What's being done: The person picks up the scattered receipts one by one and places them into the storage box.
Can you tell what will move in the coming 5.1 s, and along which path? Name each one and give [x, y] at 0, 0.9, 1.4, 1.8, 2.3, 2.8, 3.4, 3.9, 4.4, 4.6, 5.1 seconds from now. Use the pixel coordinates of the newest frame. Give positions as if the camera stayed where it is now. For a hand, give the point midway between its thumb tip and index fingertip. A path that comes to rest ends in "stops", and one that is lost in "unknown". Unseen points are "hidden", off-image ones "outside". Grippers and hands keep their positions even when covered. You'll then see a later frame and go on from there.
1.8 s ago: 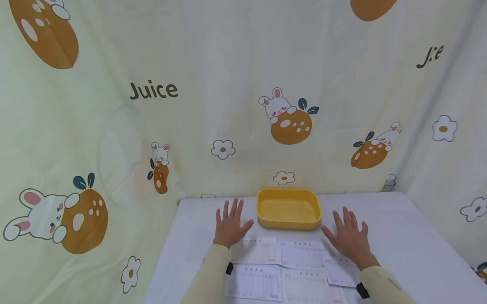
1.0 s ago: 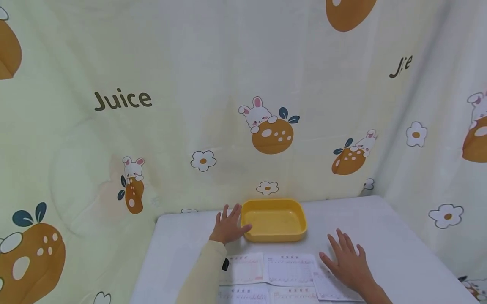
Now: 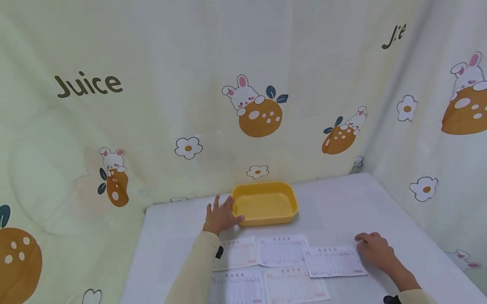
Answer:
white receipt with purple grid: [334, 262] [334, 261] [335, 262] [340, 257] [342, 242] [324, 223] [275, 207] [266, 199] [258, 209] stops
right hand: [361, 239] [354, 241] [357, 244] [364, 239] [367, 222] [347, 204] [296, 188] [285, 183] [281, 183] [286, 179] [300, 182]

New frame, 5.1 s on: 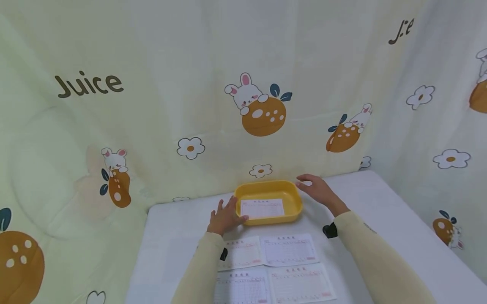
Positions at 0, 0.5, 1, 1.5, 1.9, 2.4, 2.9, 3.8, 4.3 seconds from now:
right hand: [303, 181] [307, 188] [316, 204] [315, 216] [312, 225] [313, 230] [313, 234] [317, 232] [320, 231]

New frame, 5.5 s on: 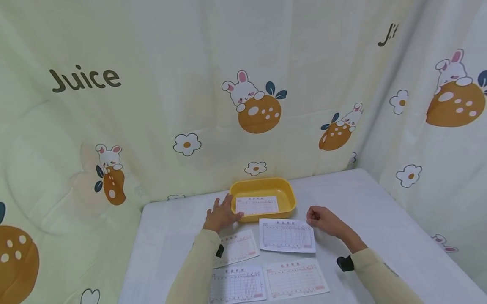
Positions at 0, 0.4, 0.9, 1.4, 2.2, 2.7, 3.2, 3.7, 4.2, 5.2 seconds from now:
white receipt with blue grid: [287, 236] [284, 231] [281, 218] [277, 202] [264, 188] [260, 190] [261, 195] [260, 198] [259, 205] [259, 205]
right hand: [313, 219] [311, 214] [307, 202] [304, 187] [291, 172] [285, 175] [284, 180] [283, 185] [279, 184] [292, 187]

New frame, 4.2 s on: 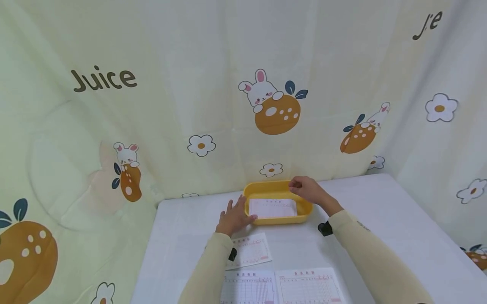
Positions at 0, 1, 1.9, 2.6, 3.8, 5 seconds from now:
right hand: [296, 188] [309, 192] [327, 230] [335, 257] [338, 268] [339, 264]

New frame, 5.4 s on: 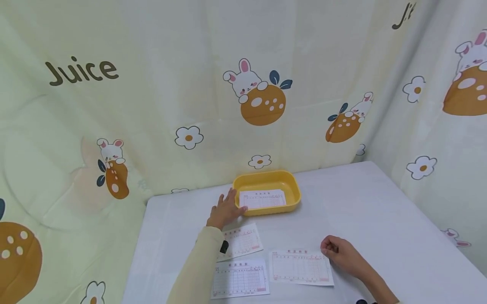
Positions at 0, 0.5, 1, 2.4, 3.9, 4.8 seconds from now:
white receipt with red grid: [301, 267] [300, 256] [300, 232] [288, 189] [268, 188] [264, 192]
right hand: [327, 247] [326, 237] [327, 215] [318, 172] [294, 176] [288, 177]

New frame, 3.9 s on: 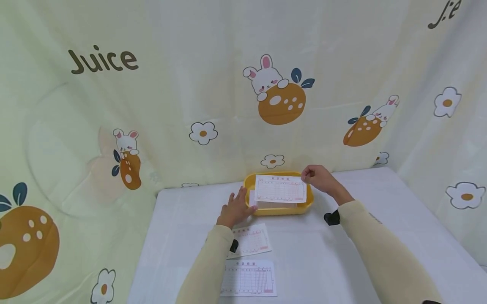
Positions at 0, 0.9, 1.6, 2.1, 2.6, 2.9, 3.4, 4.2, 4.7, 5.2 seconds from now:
white receipt with red grid: [281, 189] [276, 192] [272, 198] stops
right hand: [308, 178] [301, 179] [294, 177] [296, 177] [300, 182] [298, 188] [288, 202] [277, 219] [270, 221] [270, 222]

